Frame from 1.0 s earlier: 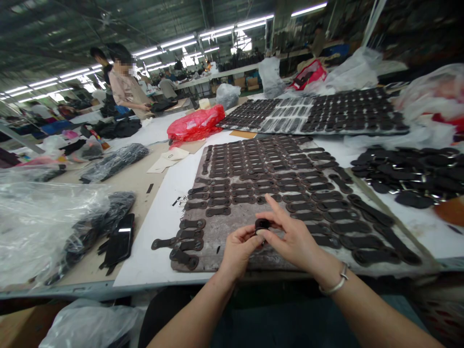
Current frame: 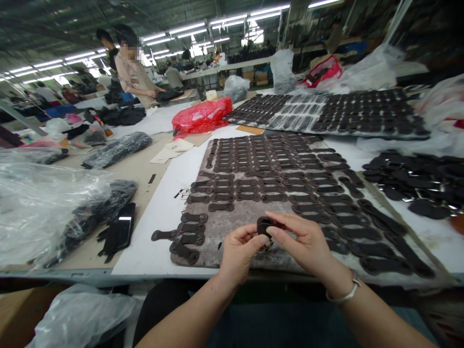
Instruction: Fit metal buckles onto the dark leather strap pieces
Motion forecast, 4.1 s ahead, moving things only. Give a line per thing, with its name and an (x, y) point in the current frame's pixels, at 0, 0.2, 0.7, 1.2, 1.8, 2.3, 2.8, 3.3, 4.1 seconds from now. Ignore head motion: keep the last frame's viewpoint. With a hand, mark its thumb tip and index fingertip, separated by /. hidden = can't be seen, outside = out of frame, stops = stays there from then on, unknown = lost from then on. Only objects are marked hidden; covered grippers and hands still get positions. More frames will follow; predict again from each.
dark leather strap with metal buckle: (265, 228) (264, 228) (263, 229) (263, 230) (276, 224) (274, 224) (264, 233) (264, 236) (267, 232)
left hand: (268, 237)/(265, 229) (268, 235)/(265, 229) (267, 235)/(266, 230) (268, 236)/(266, 232) (262, 233)/(263, 224) (258, 229)/(264, 228) (267, 238)/(270, 238) (263, 242)/(266, 244) (256, 233)/(261, 227)
right hand: (272, 230)/(265, 216) (270, 227)/(263, 217) (269, 226)/(262, 219) (270, 227)/(264, 223) (281, 218)/(276, 215) (279, 217)/(275, 214) (269, 229)/(264, 228) (267, 243)/(262, 218) (263, 235)/(264, 239)

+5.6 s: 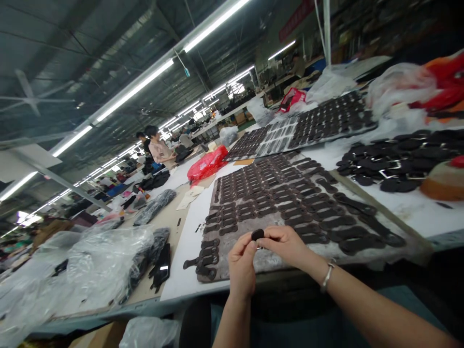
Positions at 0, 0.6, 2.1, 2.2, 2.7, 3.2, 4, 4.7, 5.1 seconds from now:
dark leather strap with metal buckle: (257, 235) (279, 244) (273, 235) (272, 236) (268, 243) (264, 240) (264, 246) (262, 251) (257, 249)
left hand: (255, 242)/(256, 235) (275, 243)/(279, 240) (271, 247)/(272, 231) (267, 246)/(269, 233) (263, 246)/(265, 244) (256, 242)/(256, 236) (256, 243)/(259, 245) (254, 243)/(257, 247) (251, 249)/(255, 249)
right hand: (259, 240)/(263, 250) (280, 232)/(282, 242) (278, 234)/(274, 231) (279, 235)/(274, 232) (275, 243)/(267, 244) (268, 244)/(279, 251) (264, 254)/(271, 254) (261, 253)/(277, 263) (259, 252)/(267, 263)

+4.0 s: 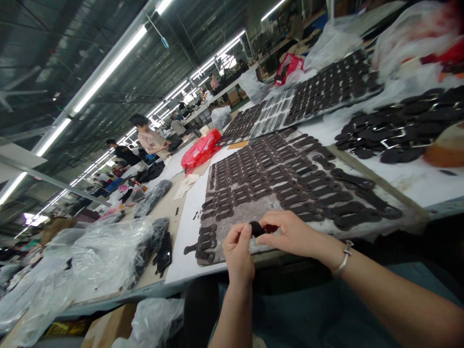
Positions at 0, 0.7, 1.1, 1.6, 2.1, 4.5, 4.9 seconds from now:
dark leather strap with metal buckle: (256, 229) (254, 235) (249, 233) (250, 228) (243, 231) hidden hidden
left hand: (248, 227)/(251, 229) (246, 227)/(249, 230) (243, 234)/(247, 234) (248, 242)/(241, 224) (243, 235)/(245, 230) (206, 215)/(210, 213) (210, 216)/(209, 214)
right hand: (256, 238)/(263, 236) (253, 237)/(270, 245) (251, 236)/(260, 246) (251, 232)/(246, 229) (249, 233)/(239, 217) (267, 196)/(267, 190) (255, 216)/(255, 210)

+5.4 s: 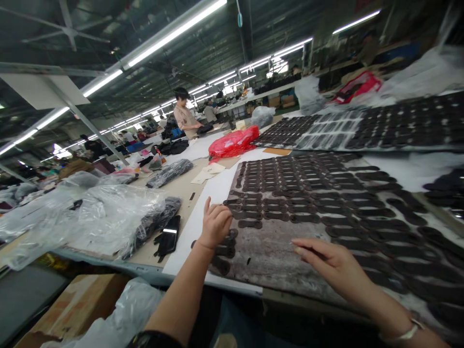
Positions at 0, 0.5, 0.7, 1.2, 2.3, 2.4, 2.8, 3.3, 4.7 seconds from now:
dark leather strap piece: (227, 215) (278, 242) (280, 246) (289, 264) (280, 248) (289, 249) (295, 257) (290, 258) (294, 245)
small metal buckle: hidden hidden hidden hidden hidden hidden hidden (215, 206) (279, 240)
left hand: (232, 213)/(234, 216) (278, 246)/(274, 244) (286, 250)/(281, 247) (279, 258)/(286, 252) (289, 257)/(290, 248) (287, 259)/(283, 232) (219, 204)/(219, 201) (217, 202)/(217, 203) (279, 235)/(283, 236)
right hand: (300, 250)/(291, 243) (290, 254)/(282, 242) (286, 248)/(283, 248) (285, 253)/(291, 263) (288, 260)/(284, 256) (292, 256)/(289, 253) (293, 264)/(287, 256) (289, 265)/(280, 254) (292, 250)/(290, 258)

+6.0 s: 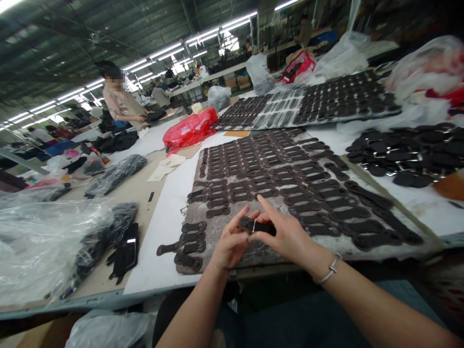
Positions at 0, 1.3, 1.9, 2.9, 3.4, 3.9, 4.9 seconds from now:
small metal buckle: (254, 226) hidden (255, 233) (257, 233) (261, 230) (255, 235) (261, 240)
left hand: (249, 235)/(248, 208) (262, 235)/(253, 213) (255, 230)/(251, 220) (252, 226)/(253, 218) (252, 229)/(245, 214) (249, 229)/(247, 219) (261, 233)/(265, 237)
right hand: (258, 231)/(258, 196) (256, 232)/(261, 191) (259, 226)/(254, 204) (260, 218)/(256, 215) (261, 217)/(259, 212) (258, 222)/(252, 217) (259, 223)/(256, 220)

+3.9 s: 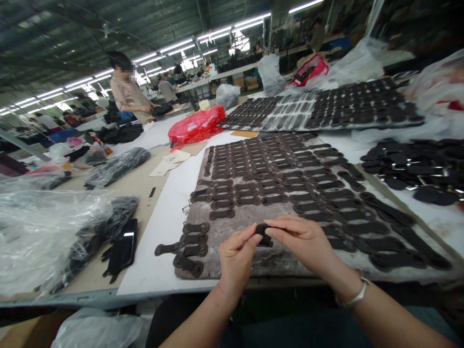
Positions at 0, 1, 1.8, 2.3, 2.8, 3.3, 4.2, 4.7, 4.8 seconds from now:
dark leather strap piece: (263, 231) (266, 235) (267, 236) (266, 237) (261, 238) (263, 241) (273, 241) (278, 244) (282, 245)
small metal buckle: (265, 245) (271, 251) hidden hidden (261, 253) hidden hidden hidden hidden
left hand: (259, 237)/(257, 226) (272, 243)/(276, 247) (269, 241)/(270, 248) (260, 238)/(259, 226) (256, 236)/(255, 238) (257, 238)/(259, 240) (274, 250)/(275, 253) (276, 255)/(272, 266) (276, 256)/(274, 267)
right hand: (270, 231)/(263, 225) (270, 232)/(267, 228) (267, 233)/(266, 234) (268, 237)/(276, 246) (262, 247)/(277, 259) (267, 243)/(270, 251) (268, 241)/(267, 248) (270, 246)/(273, 253) (271, 247)/(274, 254)

